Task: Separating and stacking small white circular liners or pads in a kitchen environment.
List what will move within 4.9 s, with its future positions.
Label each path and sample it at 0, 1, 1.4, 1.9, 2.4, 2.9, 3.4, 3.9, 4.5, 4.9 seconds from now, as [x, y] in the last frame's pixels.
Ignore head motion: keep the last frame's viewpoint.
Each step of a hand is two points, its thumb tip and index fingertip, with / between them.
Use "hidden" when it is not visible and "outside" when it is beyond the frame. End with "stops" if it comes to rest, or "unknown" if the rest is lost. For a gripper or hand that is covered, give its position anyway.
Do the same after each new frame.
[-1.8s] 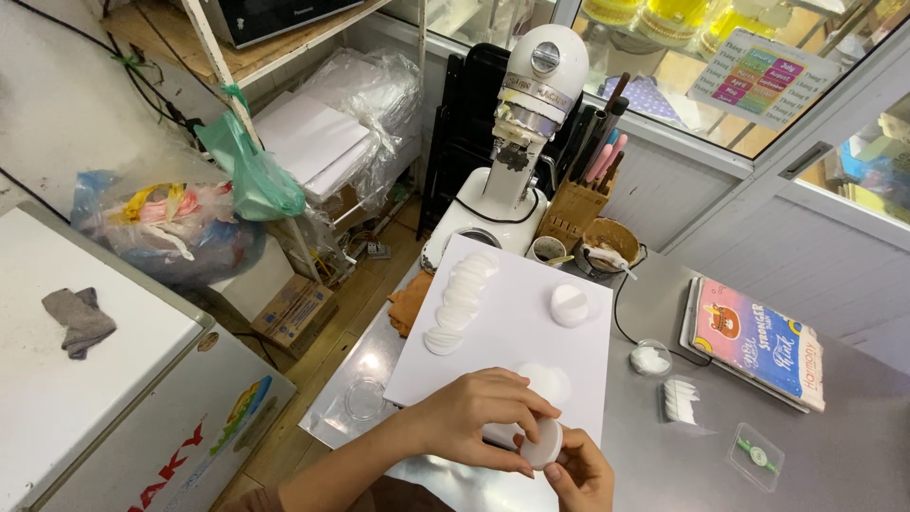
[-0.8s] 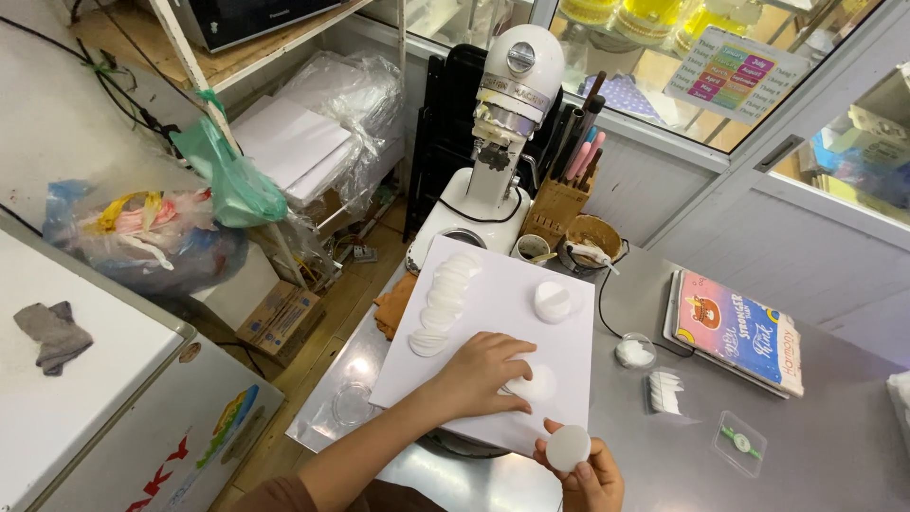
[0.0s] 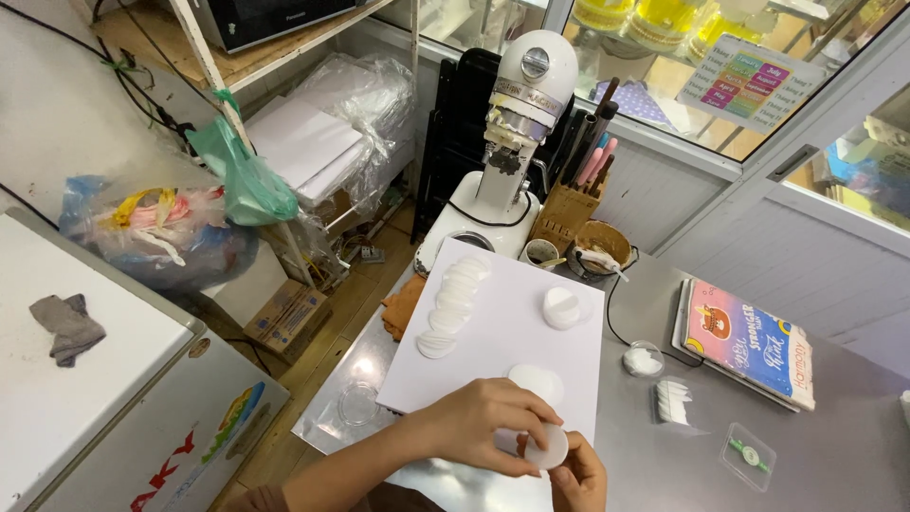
white round liner: [546, 447] [545, 435] [540, 440] [522, 444] [521, 436] [524, 444] [523, 441] [534, 444] stops
left hand: [532, 474]/[537, 447] [536, 430]/[533, 418] [532, 435]/[530, 426] [526, 441]/[525, 427] [529, 419]/[522, 417] [524, 426]/[505, 432] [525, 446]/[516, 442] [524, 440]/[499, 427] [521, 432]/[516, 426] [509, 426]/[515, 428]
right hand: [558, 467]/[548, 448] [546, 438]/[548, 436] [539, 441]/[543, 443] [522, 437]/[526, 442] [522, 437]/[524, 445] [532, 451]/[528, 450] [526, 450]/[526, 444] [535, 449]/[537, 441] [539, 446]/[544, 437] [533, 445]/[537, 438]

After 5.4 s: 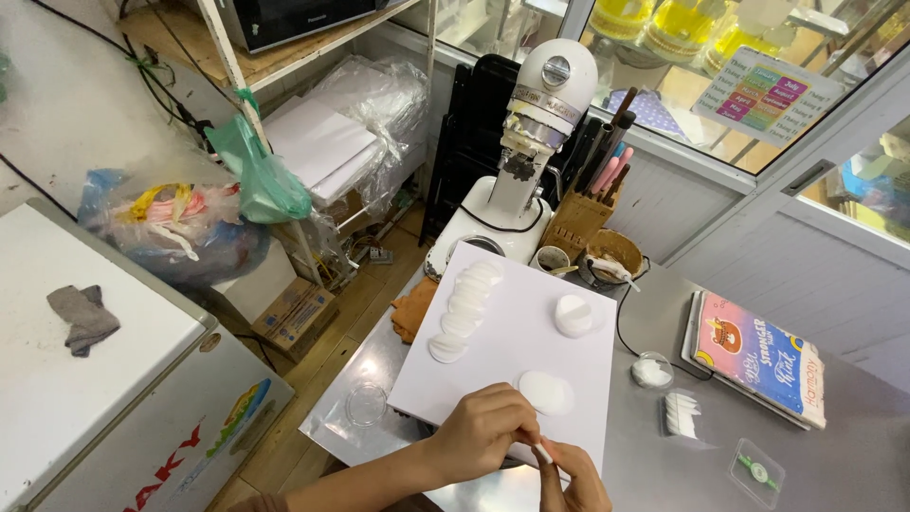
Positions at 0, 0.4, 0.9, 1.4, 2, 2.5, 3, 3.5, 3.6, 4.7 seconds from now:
white round liner: [542, 451] [540, 451] [533, 453] [533, 447] [533, 440] [543, 438] [528, 430] [513, 446] [506, 441] [438, 344]
left hand: [519, 427]/[527, 434] [525, 430]/[529, 435] [523, 436]/[524, 439] [513, 436]/[523, 444] [526, 429]/[523, 410] [529, 432]/[522, 416] [513, 456]/[533, 418] [498, 487]/[524, 409] [497, 486]/[526, 412] [424, 357]/[436, 346]
right hand: [543, 452]/[544, 444] [538, 447]/[540, 440] [538, 450]/[541, 443] [528, 448]/[529, 442] [533, 446]/[534, 436] [549, 450]/[553, 440] [538, 444]/[543, 431] [521, 456]/[531, 449] [515, 447]/[525, 439] [499, 444]/[502, 445]

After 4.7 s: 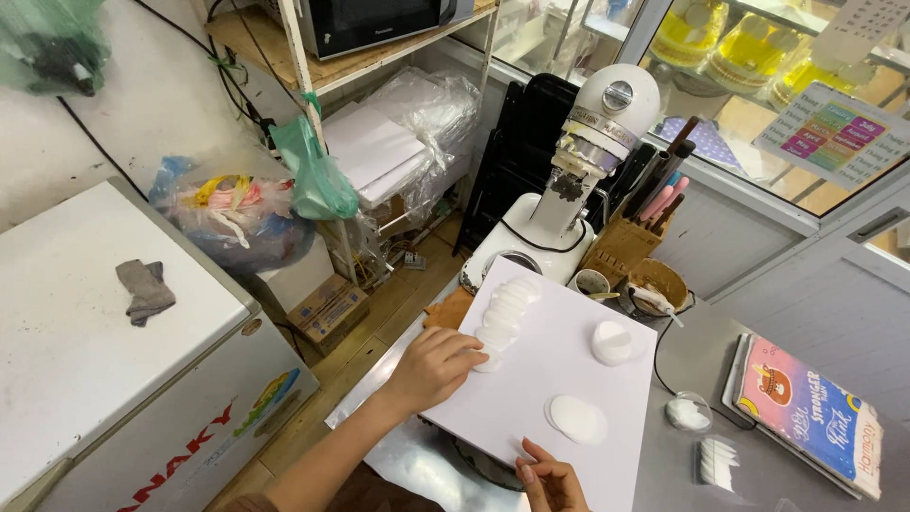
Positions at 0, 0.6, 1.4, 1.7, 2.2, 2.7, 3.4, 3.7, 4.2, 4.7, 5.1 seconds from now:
white round liner: [574, 417] [574, 417] [577, 419] [592, 460] [582, 483] [571, 484] [612, 503] [592, 493] [585, 493] [577, 486] [580, 496]
left hand: [468, 367]/[481, 358] [482, 377]/[491, 358] [566, 442]/[588, 372] [590, 494]/[604, 435] outside/[579, 472] outside/[566, 483] [576, 452]/[577, 407] outside/[583, 479] outside/[599, 475] [571, 511]/[596, 465] outside/[584, 497]
right hand: [528, 466]/[531, 468] [569, 465]/[571, 466] [624, 486]/[631, 483] [646, 488]/[594, 446] [601, 489]/[579, 477] [574, 495]/[571, 487] [624, 511]/[615, 505] [610, 503]/[592, 486] [616, 509]/[587, 489] [606, 492]/[610, 488] outside/[571, 474]

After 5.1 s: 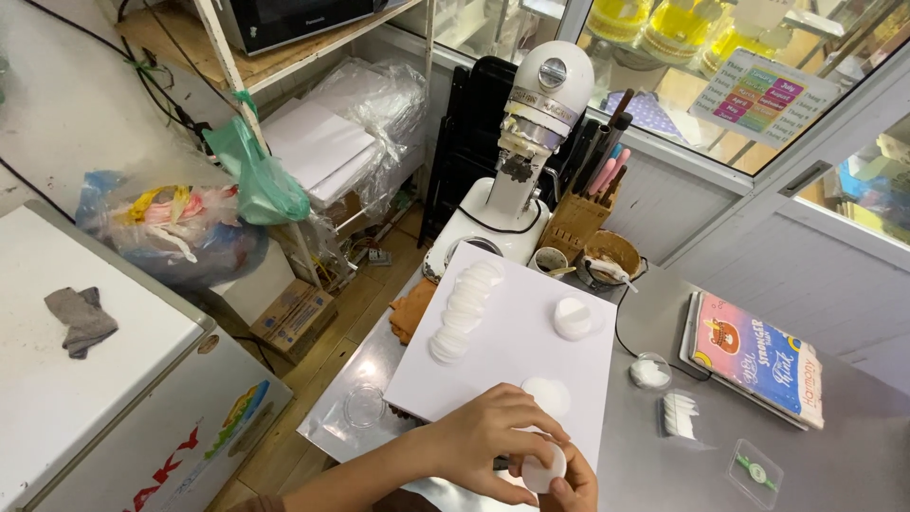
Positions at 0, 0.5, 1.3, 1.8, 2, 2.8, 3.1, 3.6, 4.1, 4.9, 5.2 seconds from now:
white round liner: [543, 466] [535, 460] [538, 447] [544, 442] [542, 445] [536, 441] [540, 448] [532, 450] [526, 444] [530, 456] [524, 453]
left hand: [533, 502]/[542, 467] [529, 494]/[522, 461] [527, 469]/[518, 448] [526, 432]/[521, 438] [527, 433]/[521, 437] [536, 444]/[531, 433] [530, 440]/[519, 433] [518, 438]/[520, 439] [515, 436]/[514, 434] [529, 463]/[525, 452] [519, 453]/[514, 442]
right hand: [558, 479]/[537, 446] [549, 470]/[537, 461] [546, 466]/[550, 447] [539, 454]/[543, 443] [539, 449]/[540, 448] [538, 448]/[541, 447] [537, 456]/[544, 444] [528, 451]/[537, 444] [524, 456]/[534, 442] [529, 463]/[537, 451] [525, 456]/[530, 447]

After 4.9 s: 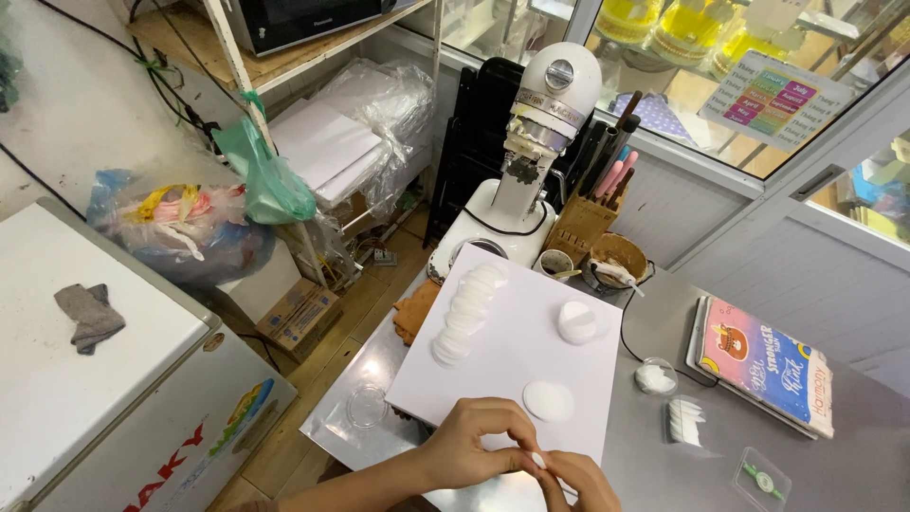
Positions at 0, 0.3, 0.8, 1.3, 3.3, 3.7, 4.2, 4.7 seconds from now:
white round liner: [537, 459] [531, 456] [531, 458] [537, 458] [562, 459] [558, 447] [550, 454] [549, 460]
left hand: [536, 467]/[533, 456] [526, 455]/[521, 445] [515, 447]/[517, 447] [522, 446]/[519, 446] [535, 449]/[533, 444] [538, 440]/[538, 432] [529, 439]/[528, 438] [521, 432]/[527, 440]
right hand: [536, 466]/[544, 454] [532, 459]/[537, 450] [533, 457]/[539, 449] [535, 456]/[544, 453] [574, 462]/[586, 459] [567, 454]/[576, 451] [556, 460]/[568, 458] [552, 458]/[563, 455]

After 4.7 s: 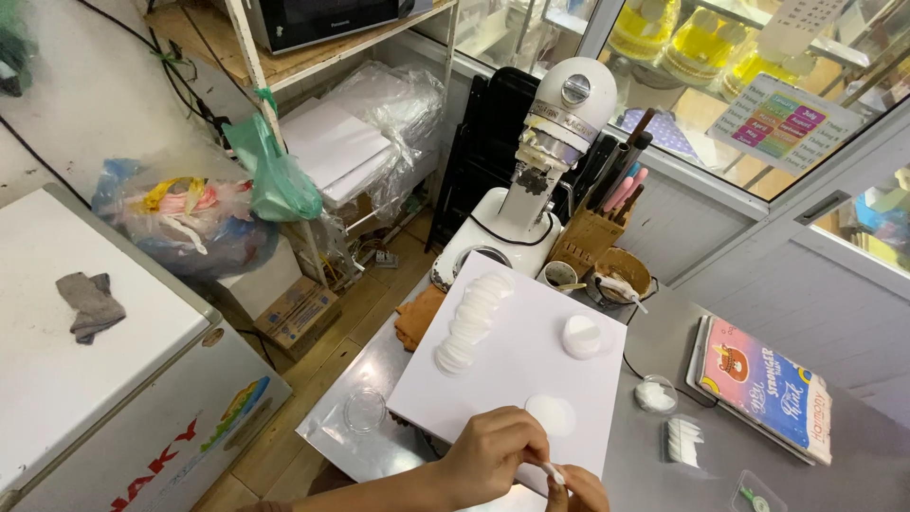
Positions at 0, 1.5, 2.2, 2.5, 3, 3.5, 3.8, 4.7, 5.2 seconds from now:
white round liner: [553, 474] [554, 467] [551, 463] [553, 460] [540, 463] [550, 462] [559, 466] [519, 445] [453, 442]
left hand: [529, 444]/[535, 452] [533, 452]/[553, 423] [535, 453]/[561, 426] [542, 457]/[554, 429] [538, 452]/[530, 448] [539, 451]/[529, 438] [541, 455]/[535, 435] [507, 469]/[528, 427] [444, 464]/[458, 425]
right hand: [554, 472]/[565, 470] [561, 473]/[570, 471] [555, 472]/[563, 469] [554, 467]/[561, 466] [543, 463]/[550, 461] [552, 469]/[560, 468] [564, 469]/[573, 469] [527, 457]/[538, 450] [471, 456]/[480, 450]

